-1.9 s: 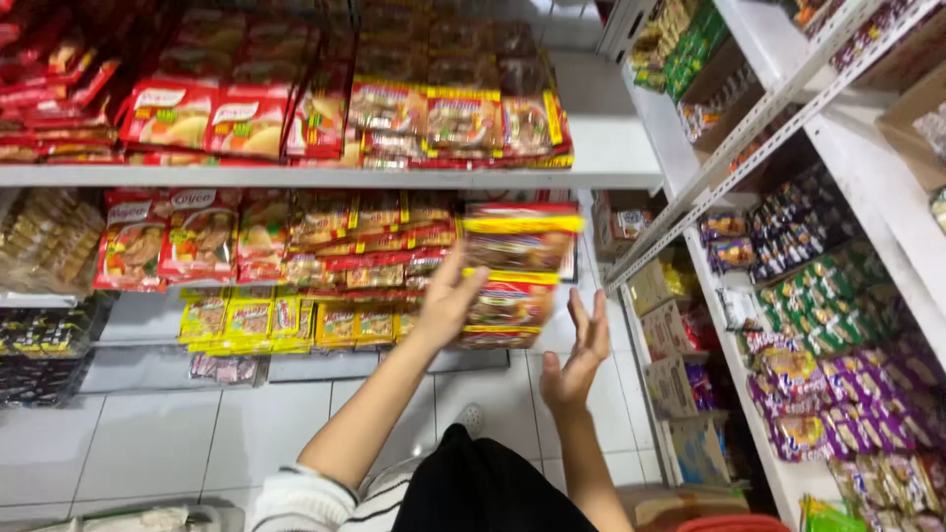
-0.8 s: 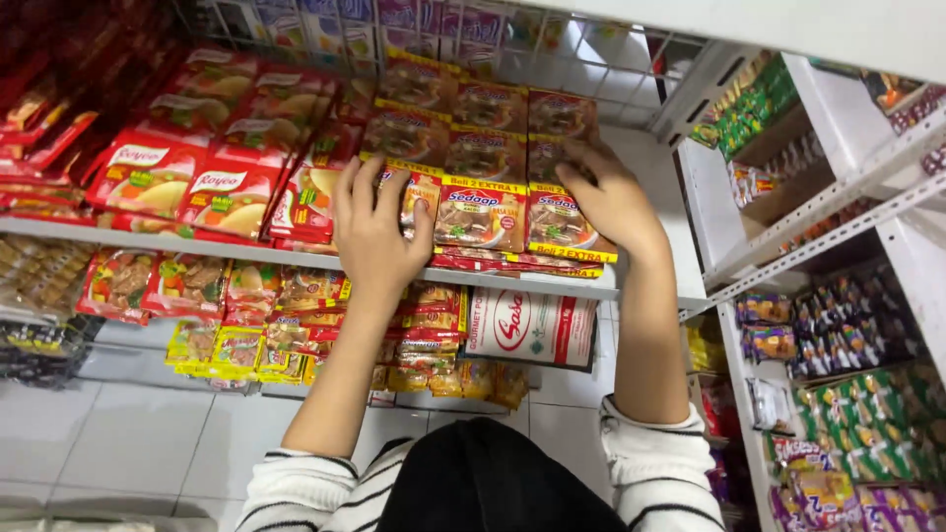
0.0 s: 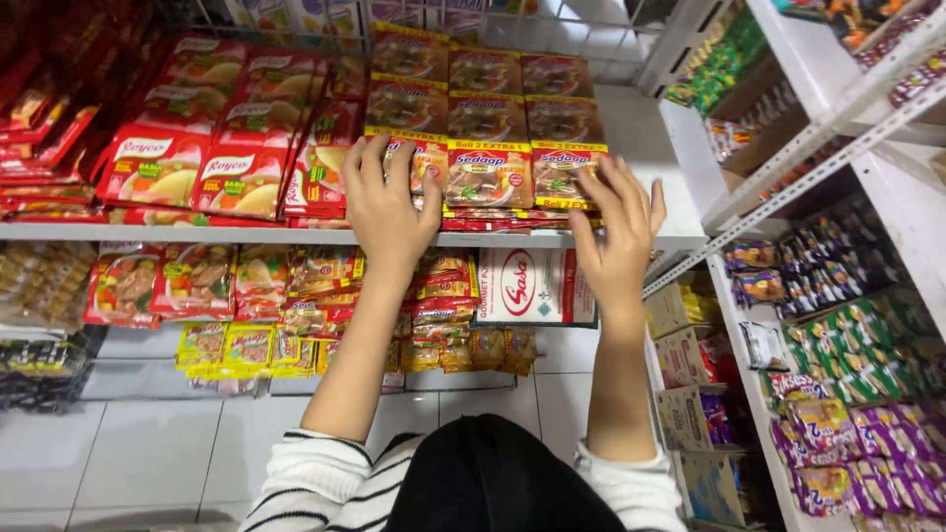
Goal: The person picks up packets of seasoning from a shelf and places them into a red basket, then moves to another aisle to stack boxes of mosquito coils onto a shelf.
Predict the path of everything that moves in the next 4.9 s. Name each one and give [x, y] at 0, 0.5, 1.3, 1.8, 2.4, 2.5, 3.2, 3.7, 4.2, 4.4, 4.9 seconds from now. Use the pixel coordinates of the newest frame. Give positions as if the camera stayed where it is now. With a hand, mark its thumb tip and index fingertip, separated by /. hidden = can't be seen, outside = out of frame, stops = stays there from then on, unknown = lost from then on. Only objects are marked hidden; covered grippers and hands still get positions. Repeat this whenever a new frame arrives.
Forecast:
red-yellow Sedaap seasoning sachet strip: hidden hidden outside outside outside outside outside outside outside outside [540, 426]
left hand: [427, 170]/[411, 144] [473, 388]/[488, 369] outside outside outside outside outside outside outside outside [516, 402]/[574, 384]
right hand: [573, 209]/[582, 178] [568, 468]/[576, 447] outside outside outside outside outside outside outside outside outside/[588, 497]

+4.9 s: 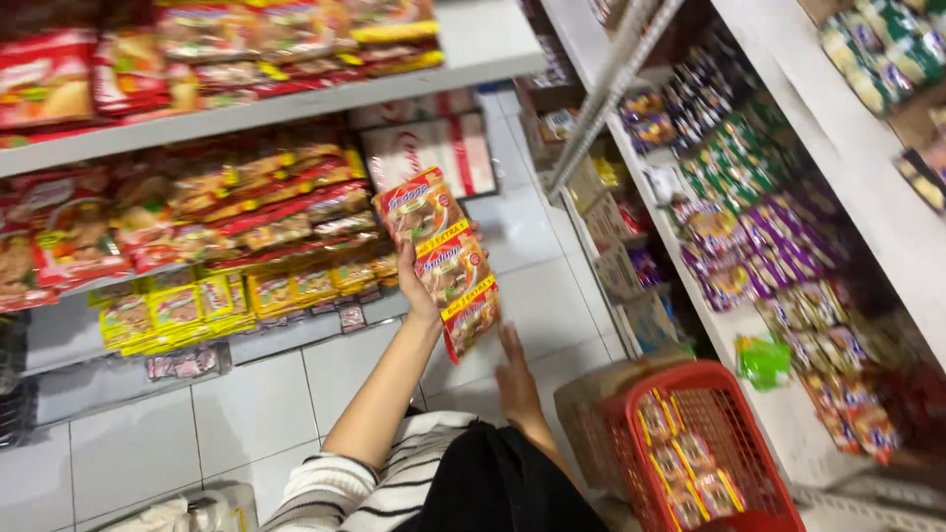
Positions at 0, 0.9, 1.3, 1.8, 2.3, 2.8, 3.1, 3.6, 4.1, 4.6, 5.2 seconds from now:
red-yellow Sedaap seasoning sachet strip: [439, 263] outside outside outside outside stops
red-yellow Sedaap seasoning sachet strip: [672, 467] [672, 467] [672, 467] [672, 467] [672, 467] [672, 467] [672, 467] [672, 467] [672, 467] [666, 466] [692, 422]
left hand: [405, 241]/[458, 219] [136, 19]/outside outside outside outside [372, 283]/[366, 245] [457, 358]/[470, 337] [639, 429]/[651, 423] [662, 484]/[650, 469] [671, 482]/[643, 466] [711, 377]/[724, 394]
right hand: [498, 368]/[509, 325] [401, 11]/outside outside outside outside [435, 277]/[437, 249] [497, 364]/[501, 349] [623, 463]/[635, 451] [673, 493]/[669, 504] [684, 489]/[660, 496] [720, 467]/[716, 448]

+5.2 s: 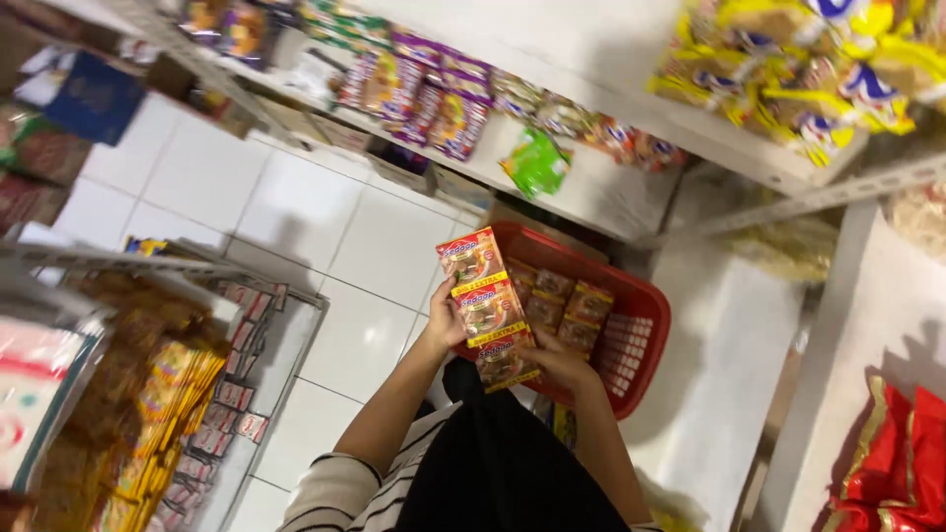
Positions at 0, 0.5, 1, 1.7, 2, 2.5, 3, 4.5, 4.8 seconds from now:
red-yellow Sedaap seasoning sachet strip: [489, 309] [318, 406] outside outside outside outside outside hidden hidden
left hand: [456, 275]/[486, 269] [246, 420]/[281, 373] outside outside outside outside outside outside outside
right hand: [517, 347]/[519, 316] [201, 477]/[172, 435] outside outside outside outside outside outside outside/[278, 531]

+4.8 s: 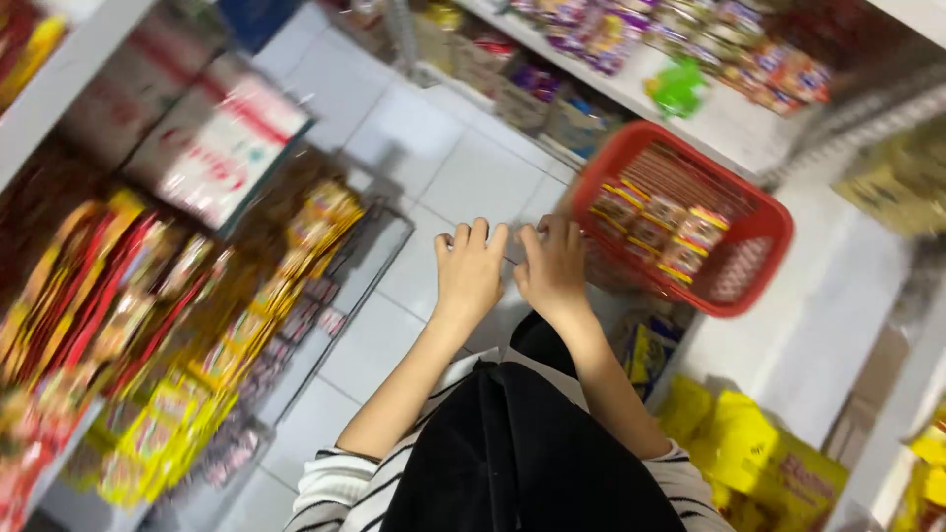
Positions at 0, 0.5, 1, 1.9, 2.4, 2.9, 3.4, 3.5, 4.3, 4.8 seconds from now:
red-yellow Sedaap seasoning sachet strip: [618, 207] [618, 207] [622, 218] [672, 191] [663, 149] [614, 173] [365, 316] [351, 345] [167, 404] [71, 186]
left hand: [486, 266]/[501, 234] [630, 231]/[635, 209] [616, 253]/[602, 239] [671, 172]/[668, 180] [676, 92]/[720, 87] [601, 136]/[641, 123] [305, 351]/[333, 289] [298, 386]/[330, 323] [62, 518]/[48, 446] outside
right hand: [522, 263]/[520, 235] [651, 243]/[668, 219] [614, 263]/[614, 269] [692, 218]/[696, 208] [690, 168]/[676, 169] [685, 133]/[720, 89] [479, 349]/[450, 291] [441, 353]/[424, 278] [259, 361]/[230, 366] [95, 152]/[73, 75]

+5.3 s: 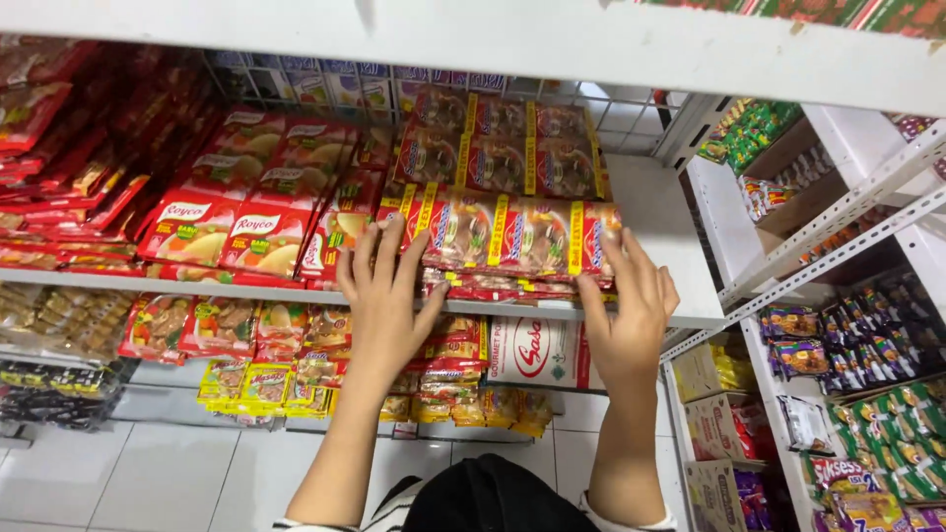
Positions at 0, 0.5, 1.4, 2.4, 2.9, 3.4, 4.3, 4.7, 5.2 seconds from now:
red-yellow Sedaap seasoning sachet strip: hidden hidden hidden outside outside outside outside outside [535, 485]
left hand: [442, 285]/[422, 234] [421, 258]/[418, 229] [436, 501]/[456, 482] outside outside outside outside outside [516, 478]/[515, 470]
right hand: [580, 275]/[608, 236] [590, 263]/[598, 232] [489, 526]/[517, 497] outside outside outside outside outside outside/[602, 507]

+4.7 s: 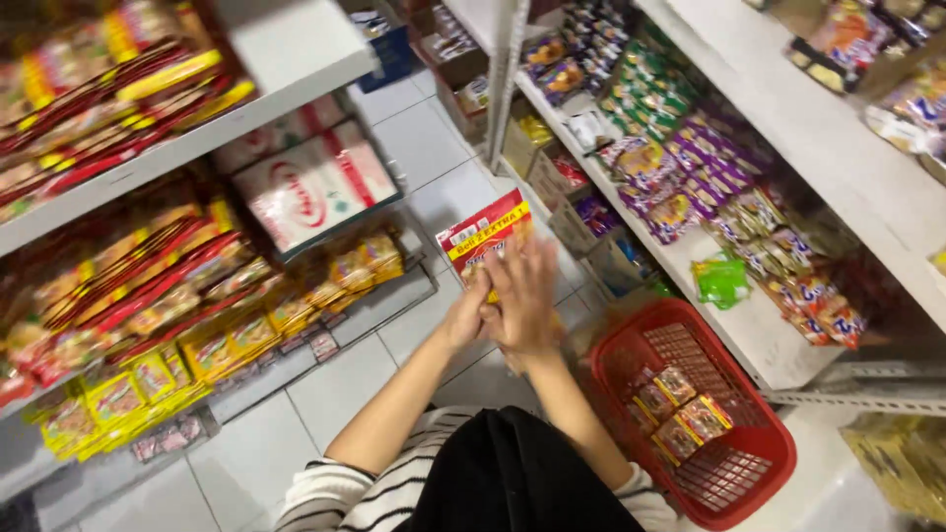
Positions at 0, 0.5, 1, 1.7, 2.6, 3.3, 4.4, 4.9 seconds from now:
red-yellow Sedaap seasoning sachet strip: [500, 269] [313, 284] outside outside outside hidden hidden hidden
left hand: [476, 265]/[516, 250] [290, 289]/[293, 286] [76, 288]/outside outside [182, 310]/[162, 281] [499, 370]/[512, 353] [649, 427]/[634, 421] [652, 426]/[638, 417]
right hand: [488, 301]/[497, 255] [339, 314]/[352, 259] outside outside [175, 258]/[143, 223] [527, 383]/[531, 367] [630, 447]/[638, 439] [664, 446]/[658, 455]

